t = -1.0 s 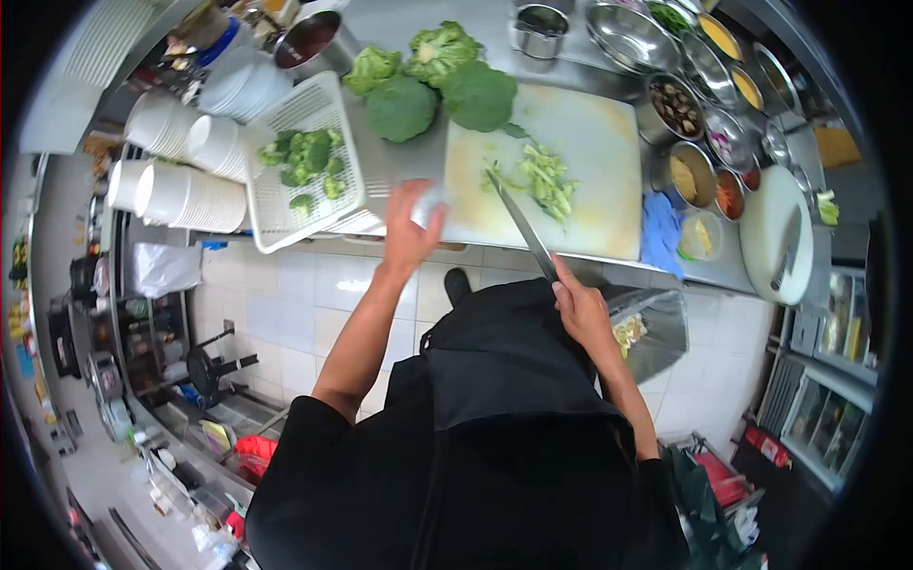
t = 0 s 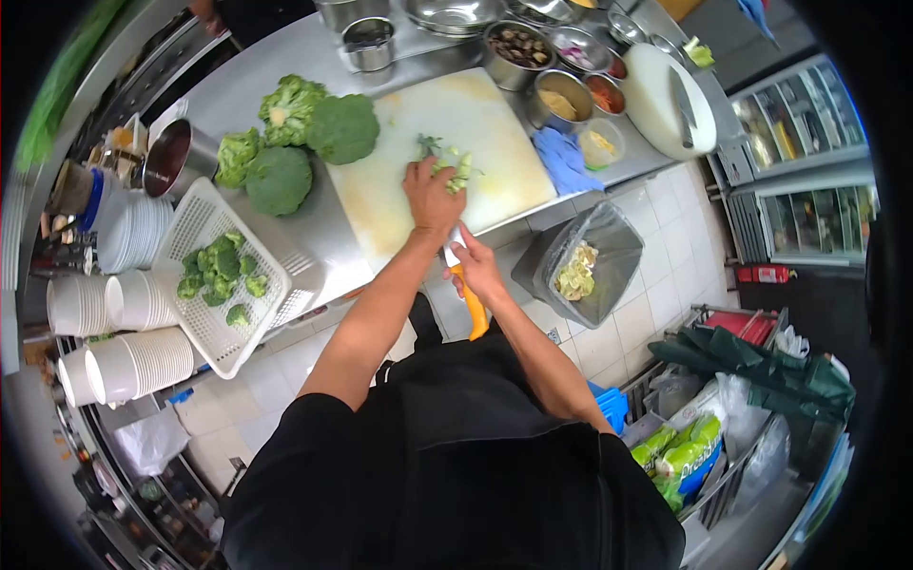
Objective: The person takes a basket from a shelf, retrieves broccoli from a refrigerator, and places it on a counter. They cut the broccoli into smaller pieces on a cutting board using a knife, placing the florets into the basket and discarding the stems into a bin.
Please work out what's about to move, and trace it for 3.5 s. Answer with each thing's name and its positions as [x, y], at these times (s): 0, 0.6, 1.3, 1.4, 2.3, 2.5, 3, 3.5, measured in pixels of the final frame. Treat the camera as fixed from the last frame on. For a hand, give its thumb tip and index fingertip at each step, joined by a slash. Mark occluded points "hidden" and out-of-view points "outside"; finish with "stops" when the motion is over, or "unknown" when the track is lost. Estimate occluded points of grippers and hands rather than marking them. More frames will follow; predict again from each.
chef's knife with yellow handle: [458, 271] [612, 342] [538, 241] [512, 230] [512, 459] [471, 469] [491, 463] [489, 463]
pile of broccoli stem trimmings: [452, 168] [604, 242] [580, 266] [580, 266] [580, 266] [580, 266] hidden hidden
green plastic bag of broccoli: hidden hidden hidden hidden [509, 439] [509, 439] [502, 428] [500, 421]
left hand: [462, 188]/[458, 173] [643, 267]/[645, 243] [454, 143]/[436, 116] [472, 158]/[462, 133] [608, 333]/[618, 321] [516, 411]/[522, 408] [483, 416]/[486, 416] [478, 428]/[480, 426]
right hand: [456, 248]/[460, 226] [614, 350]/[619, 335] [541, 254]/[542, 232] [517, 244]/[519, 222] [502, 465]/[518, 459] [468, 471]/[475, 467] [484, 463]/[492, 462] [481, 467]/[490, 465]

